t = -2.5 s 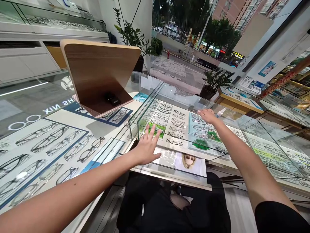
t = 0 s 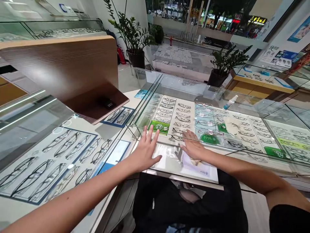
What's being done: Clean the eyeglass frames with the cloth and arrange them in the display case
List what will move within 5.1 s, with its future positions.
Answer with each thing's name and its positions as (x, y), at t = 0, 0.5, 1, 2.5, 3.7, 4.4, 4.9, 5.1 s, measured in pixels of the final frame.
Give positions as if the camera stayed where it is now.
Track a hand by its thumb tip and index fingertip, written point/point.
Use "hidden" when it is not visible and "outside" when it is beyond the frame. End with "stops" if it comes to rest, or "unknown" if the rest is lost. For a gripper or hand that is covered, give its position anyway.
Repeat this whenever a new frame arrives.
thin dark-rimmed eyeglasses: (203, 107) (203, 107) (200, 99) (205, 101) stops
black eyeglasses with tag: (177, 138) (177, 138) (177, 138) (177, 138) (185, 140) (212, 157) (197, 123) (195, 123)
left hand: (161, 154)/(159, 130) (161, 152)/(159, 129) (162, 153)/(159, 130) (180, 152)/(179, 152) (182, 141)/(180, 140) (199, 156)/(197, 158) (183, 123)/(181, 124) (181, 123)/(180, 124)
right hand: (181, 144)/(181, 134) (202, 121)/(198, 109) (204, 100)/(203, 101) (243, 129)/(246, 125) (240, 128)/(243, 124) stops

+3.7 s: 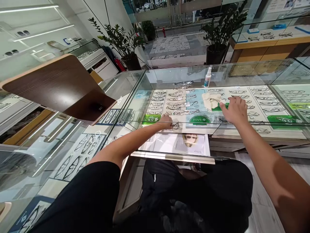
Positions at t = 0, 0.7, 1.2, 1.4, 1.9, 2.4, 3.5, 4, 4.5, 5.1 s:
black eyeglasses with tag: (173, 126) (172, 133) (167, 107) (168, 108) (168, 107) (158, 108) stops
thin metal eyeglasses with tag: hidden hidden hidden hidden hidden hidden (175, 115) (175, 120) (174, 124) (178, 145)
left hand: (171, 128)/(170, 127) (163, 135)/(163, 137) (156, 111)/(156, 111) (157, 111)/(157, 112) stops

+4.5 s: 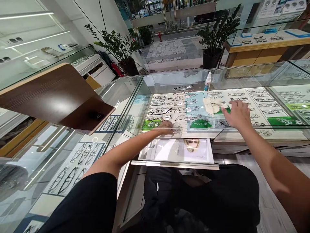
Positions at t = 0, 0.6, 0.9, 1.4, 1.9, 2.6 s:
thin metal eyeglasses with tag: (176, 129) (183, 154) (172, 112) (166, 99) stops
left hand: (175, 133)/(173, 132) (174, 158)/(174, 158) (164, 117)/(163, 117) (160, 104)/(158, 103) (160, 106)/(159, 106) (161, 107)/(161, 104)

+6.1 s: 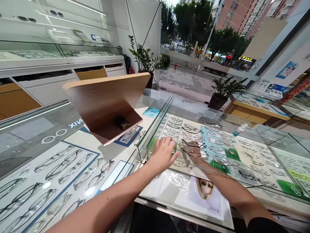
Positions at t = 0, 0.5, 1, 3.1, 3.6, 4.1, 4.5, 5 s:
light thin-rimmed eyeglasses: hidden (188, 186) (203, 145) (193, 136) stops
dark wire-frame eyeglasses: hidden hidden hidden hidden hidden hidden (191, 184) (195, 116)

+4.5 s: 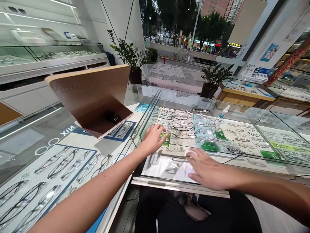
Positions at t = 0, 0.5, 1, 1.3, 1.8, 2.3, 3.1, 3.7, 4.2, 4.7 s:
dark wire-frame eyeglasses: (180, 160) (182, 104) (180, 107) (183, 106) stops
right hand: (187, 173)/(184, 160) (181, 108)/(184, 107) (180, 105)/(181, 109) (201, 108)/(199, 110) (211, 153)/(209, 141) (206, 149)/(207, 139) (202, 144)/(205, 134) (201, 141)/(204, 131) (206, 131)/(206, 126) (203, 128)/(204, 125)

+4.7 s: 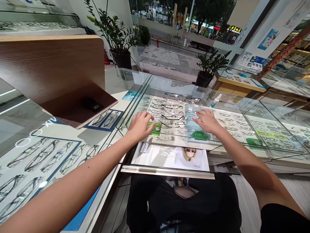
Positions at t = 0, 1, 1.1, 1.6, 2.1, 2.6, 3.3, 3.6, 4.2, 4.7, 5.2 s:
black eyeglasses with tag: (173, 121) (173, 121) (173, 121) (171, 121) (170, 117) (170, 115) stops
right hand: (193, 118)/(195, 115) (193, 128)/(195, 122) (193, 127)/(195, 121) (174, 123)/(173, 123) (173, 120)/(172, 122) (173, 117)/(172, 119) (172, 114)/(172, 115) (171, 102)/(171, 102) (170, 100)/(171, 102) (169, 99)/(171, 101) (172, 104)/(173, 105)

